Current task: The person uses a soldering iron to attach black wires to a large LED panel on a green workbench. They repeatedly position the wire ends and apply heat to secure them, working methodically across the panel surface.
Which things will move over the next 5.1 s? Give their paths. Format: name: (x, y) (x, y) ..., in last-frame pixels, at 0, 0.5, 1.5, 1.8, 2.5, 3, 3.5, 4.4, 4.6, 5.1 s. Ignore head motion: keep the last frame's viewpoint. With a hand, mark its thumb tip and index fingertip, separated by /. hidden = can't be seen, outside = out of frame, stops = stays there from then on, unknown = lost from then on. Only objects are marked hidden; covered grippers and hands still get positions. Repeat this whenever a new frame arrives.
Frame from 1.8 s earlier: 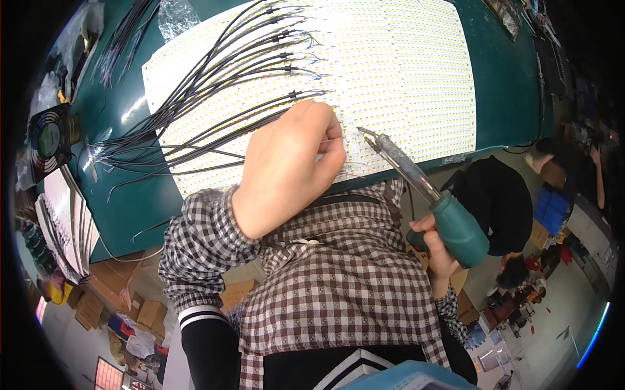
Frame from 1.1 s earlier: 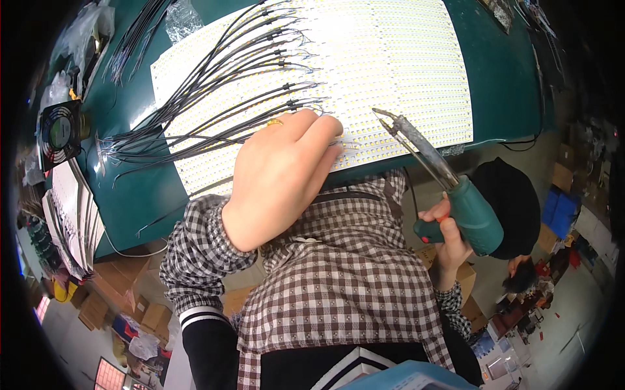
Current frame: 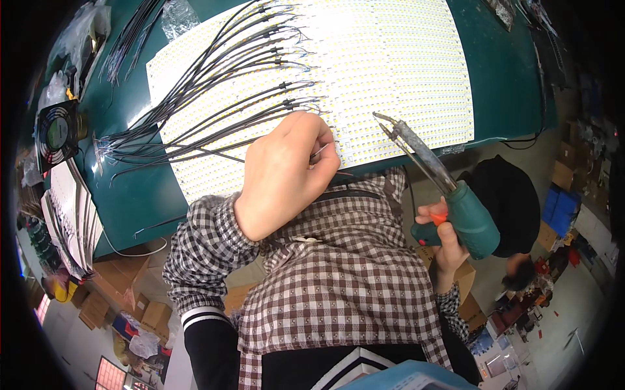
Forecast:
green soldering gun: (461, 200) (440, 213) (432, 213) (441, 212) (462, 202) (454, 197) (447, 174) (464, 194) (462, 199) (444, 219)
black wire lead: (240, 160) (238, 158) (238, 158) (238, 156) (240, 162) (225, 167) (213, 172) (227, 170) (231, 168) (236, 168)
left hand: (326, 147)/(323, 142) (323, 147)/(320, 143) (323, 146)/(322, 142) (325, 146)/(321, 143) (325, 171)/(331, 164) (320, 165)/(319, 163) (329, 163)/(328, 159) (324, 159)/(322, 162) stops
right hand: (440, 224)/(442, 193) (409, 236)/(420, 215) (401, 235)/(412, 220) (408, 234)/(422, 214) (443, 228)/(444, 195) (436, 213)/(432, 197) (434, 191)/(432, 175) (448, 216)/(444, 187) (446, 223)/(441, 193) (417, 244)/(423, 221)

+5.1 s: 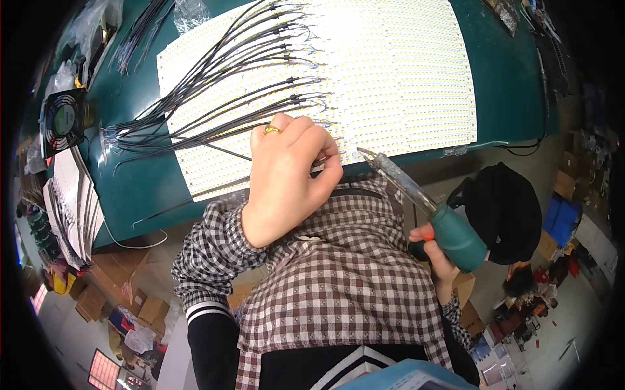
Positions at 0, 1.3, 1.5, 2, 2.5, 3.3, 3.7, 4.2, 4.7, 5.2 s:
green soldering gun: (445, 220) (435, 225) (442, 223) (491, 122) (499, 92) (489, 99) (489, 99) (488, 97) (490, 95) (494, 96)
black wire lead: (241, 157) (241, 155) (240, 156) (225, 156) stops
left hand: (327, 158)/(325, 160) (329, 158)/(325, 159) (329, 158)/(326, 159) (299, 176)/(300, 145) (234, 125)/(225, 92) outside outside (249, 6)/outside (252, 193)/(230, 107) (229, 167)/(208, 110)
right hand: (418, 244)/(424, 222) (408, 244)/(414, 232) (411, 244)/(420, 225) (495, 137)/(470, 124) (507, 103)/(485, 94) (496, 115)/(471, 101) (494, 113)/(470, 99) (492, 112)/(468, 96) (495, 108)/(471, 95) (495, 105)/(473, 93)

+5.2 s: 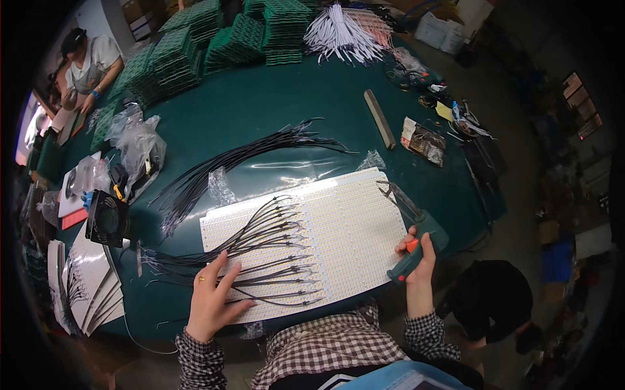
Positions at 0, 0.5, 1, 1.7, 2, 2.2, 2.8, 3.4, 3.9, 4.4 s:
green soldering gun: (426, 226) (458, 197) (456, 82) (464, 119) (462, 106) (465, 89) (464, 152) (459, 74) (457, 177) (434, 202)
left hand: (249, 304)/(238, 266) (239, 298)/(222, 260) (239, 297)/(212, 248) (235, 295)/(205, 247) (231, 292)/(204, 249) (231, 291)/(203, 247) (228, 291)/(201, 246) (217, 291)/(191, 248) (211, 300)/(184, 268) (204, 297)/(187, 272)
right hand: (427, 233)/(411, 230) (457, 198)/(442, 194) (451, 75)/(444, 82) (462, 115)/(454, 119) (459, 100)/(451, 106) (460, 85)/(454, 91) (462, 147)/(452, 151) (456, 73)/(451, 75) (462, 178)/(445, 177) (444, 205)/(427, 207)

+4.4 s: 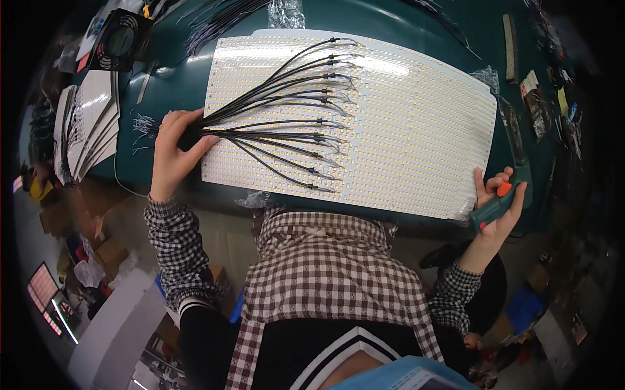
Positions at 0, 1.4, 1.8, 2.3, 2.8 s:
green soldering gun: (519, 174) (532, 173) (576, 149) hidden (548, 140)
white LED panel with wires: (355, 127) (329, 112) (320, 112) (291, 120) (296, 119)
black wire lead: (265, 166) (238, 154) (230, 150) (220, 155) (210, 160)
left hand: (209, 140)/(198, 104) (203, 169)/(212, 140) (231, 175)/(220, 141) (232, 179)/(222, 147) (233, 188)/(214, 152)
right hand: (524, 185)/(509, 172) (533, 176)/(522, 165) (575, 145)/(566, 133) unknown

